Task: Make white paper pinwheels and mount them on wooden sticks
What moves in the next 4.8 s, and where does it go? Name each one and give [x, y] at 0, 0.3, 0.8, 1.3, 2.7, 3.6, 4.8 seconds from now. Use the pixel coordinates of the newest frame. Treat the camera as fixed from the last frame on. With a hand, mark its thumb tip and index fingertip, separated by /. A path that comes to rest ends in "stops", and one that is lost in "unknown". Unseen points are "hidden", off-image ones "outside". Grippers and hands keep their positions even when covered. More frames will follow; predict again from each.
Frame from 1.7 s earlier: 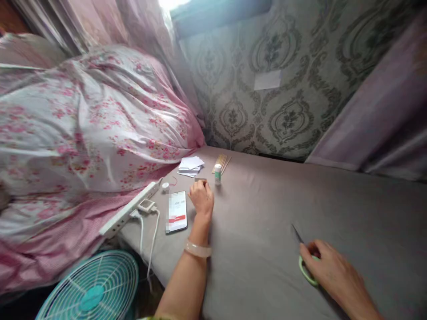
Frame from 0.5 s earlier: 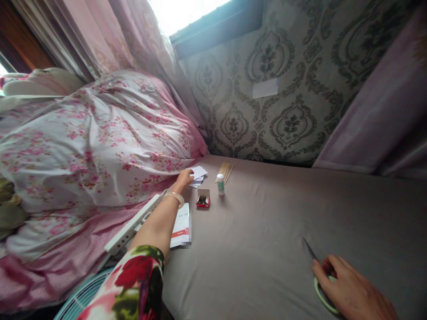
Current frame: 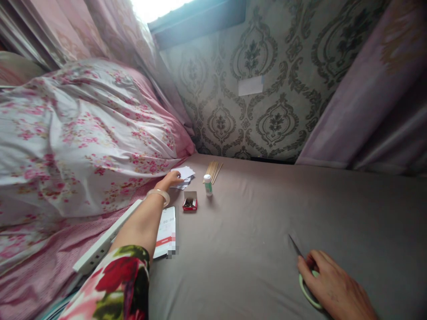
green-handled scissors: [303, 266] [303, 266] [303, 266] [303, 266] [303, 266] [327, 283] [361, 281]
white square paper sheet: [185, 172] [182, 173] [172, 158] [252, 199] [288, 230] [285, 219] [336, 201]
left hand: [184, 181]/[182, 179] [182, 178]/[181, 181] [165, 164]/[169, 163] [237, 204]/[230, 204] [295, 243]/[286, 240] [281, 223]/[268, 227] [328, 216]/[307, 215]
right hand: [300, 259]/[310, 273] [301, 258]/[309, 272] [301, 256]/[307, 269] [299, 252]/[307, 262] [307, 256]/[296, 240] [326, 291]/[359, 319] [341, 272]/[347, 293]

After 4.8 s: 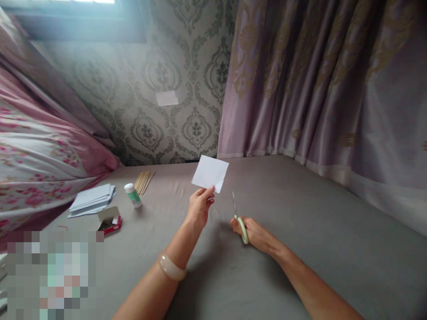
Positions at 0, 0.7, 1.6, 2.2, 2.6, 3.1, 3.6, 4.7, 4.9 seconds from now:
white square paper sheet: [210, 173] [224, 176] [227, 176] [227, 177] [228, 177] [227, 177] [231, 178] stops
left hand: [218, 187]/[211, 193] [232, 190]/[226, 194] [233, 191]/[229, 195] [234, 193]/[230, 195] [235, 193]/[231, 196] stops

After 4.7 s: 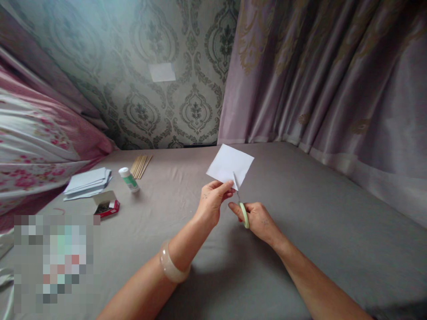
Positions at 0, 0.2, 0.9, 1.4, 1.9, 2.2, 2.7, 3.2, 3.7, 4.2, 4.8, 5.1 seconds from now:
green-handled scissors: [242, 204] [241, 204] [244, 205] [269, 188] [271, 187] [241, 209] stops
white square paper sheet: [230, 165] [229, 166] [219, 165] [235, 178] [237, 177] [224, 168] [224, 167] [223, 169] [228, 170] stops
left hand: [238, 181]/[232, 186] [235, 180]/[231, 185] [222, 177]/[219, 179] [231, 187]/[230, 185] [233, 189]/[229, 187] [226, 180]/[218, 183] [224, 180]/[219, 182] [223, 180]/[218, 181] [229, 182]/[223, 184] stops
right hand: [229, 205]/[243, 221] [228, 205]/[243, 221] [231, 203]/[238, 220] [251, 188]/[260, 202] [255, 186]/[257, 195] [234, 209]/[238, 231] [232, 210]/[240, 234] [233, 208]/[241, 235] [231, 207]/[240, 231] [229, 208]/[241, 228] [229, 207]/[242, 227] [230, 210]/[237, 235]

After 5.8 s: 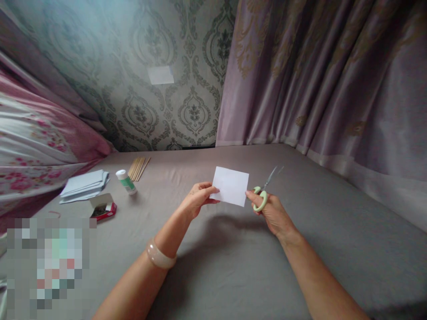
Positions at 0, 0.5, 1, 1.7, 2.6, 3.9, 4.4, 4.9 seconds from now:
green-handled scissors: [263, 191] [259, 192] [255, 194] [236, 213] [235, 212] [237, 209] stops
white square paper sheet: [230, 186] [234, 183] [230, 181] [219, 172] [219, 172] [224, 173] stops
left hand: [221, 191]/[221, 190] [224, 184]/[224, 188] [234, 194]/[229, 196] [226, 185]/[221, 186] [226, 186]/[222, 187] [229, 188]/[227, 190] stops
right hand: [246, 192]/[250, 199] [243, 194]/[249, 202] [239, 194]/[243, 204] [228, 213]/[235, 235] [223, 215]/[237, 232] [225, 212]/[239, 227] stops

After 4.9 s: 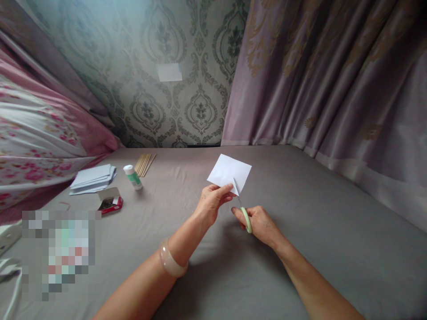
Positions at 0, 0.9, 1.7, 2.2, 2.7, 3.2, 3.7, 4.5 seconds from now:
green-handled scissors: [243, 209] [240, 217] [248, 181] [242, 189] [225, 207] [216, 216] stops
white square paper sheet: [230, 173] [223, 169] [224, 170] [220, 174] [197, 171] [200, 174] stops
left hand: [235, 185]/[231, 187] [226, 181]/[220, 183] [214, 177]/[213, 179] [225, 192]/[222, 195] [204, 187]/[202, 192] [208, 189]/[206, 190] stops
right hand: [231, 211]/[245, 228] [229, 222]/[242, 237] [232, 181]/[241, 189] [228, 187]/[229, 192] [212, 203]/[221, 224] [203, 217]/[216, 235] stops

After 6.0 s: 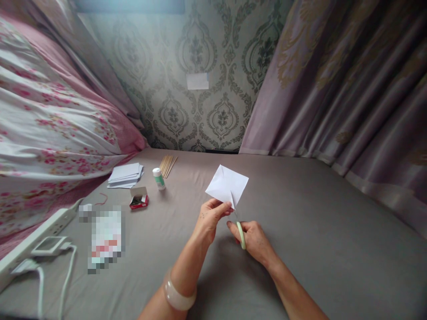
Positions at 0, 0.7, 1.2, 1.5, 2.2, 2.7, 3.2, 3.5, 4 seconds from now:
green-handled scissors: [238, 223] [237, 227] [272, 208] [269, 207] [268, 210] [247, 218] [235, 229] stops
white square paper sheet: [227, 186] [226, 185] [236, 197] [238, 203] [240, 192] [221, 184] stops
left hand: [235, 204]/[231, 203] [232, 202]/[229, 201] [224, 206]/[222, 207] [226, 207]/[224, 207] [243, 208]/[239, 204] [226, 198]/[221, 198] stops
right hand: [227, 224]/[241, 241] [225, 229]/[237, 243] [256, 204]/[261, 219] [253, 210]/[259, 217] [250, 207]/[251, 214] [235, 216]/[239, 235] [226, 231]/[235, 253] [225, 231]/[235, 252] [223, 232]/[237, 250]

